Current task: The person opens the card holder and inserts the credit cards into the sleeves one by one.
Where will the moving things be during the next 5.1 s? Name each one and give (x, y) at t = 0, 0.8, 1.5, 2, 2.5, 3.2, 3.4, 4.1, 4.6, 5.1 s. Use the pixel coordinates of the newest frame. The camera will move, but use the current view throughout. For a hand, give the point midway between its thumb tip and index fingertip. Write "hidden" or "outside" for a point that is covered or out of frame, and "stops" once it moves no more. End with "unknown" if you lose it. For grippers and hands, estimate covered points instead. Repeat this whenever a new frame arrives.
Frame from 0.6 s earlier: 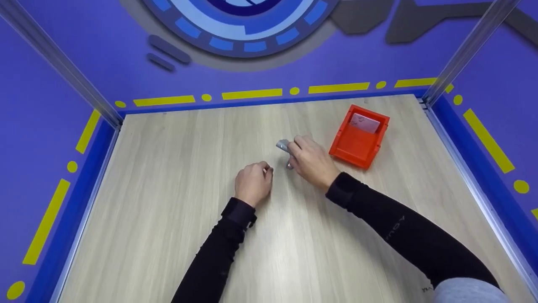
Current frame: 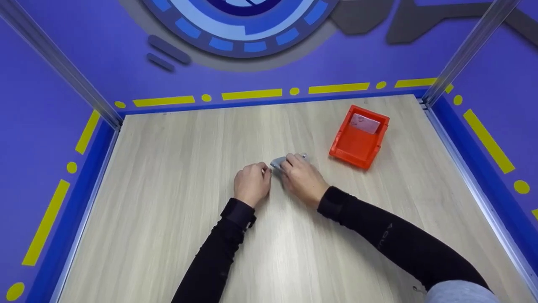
left hand: (272, 173) (278, 180) (278, 177) (278, 181) stops
right hand: (286, 173) (301, 175) (303, 184) (307, 165) (308, 169) (294, 175) stops

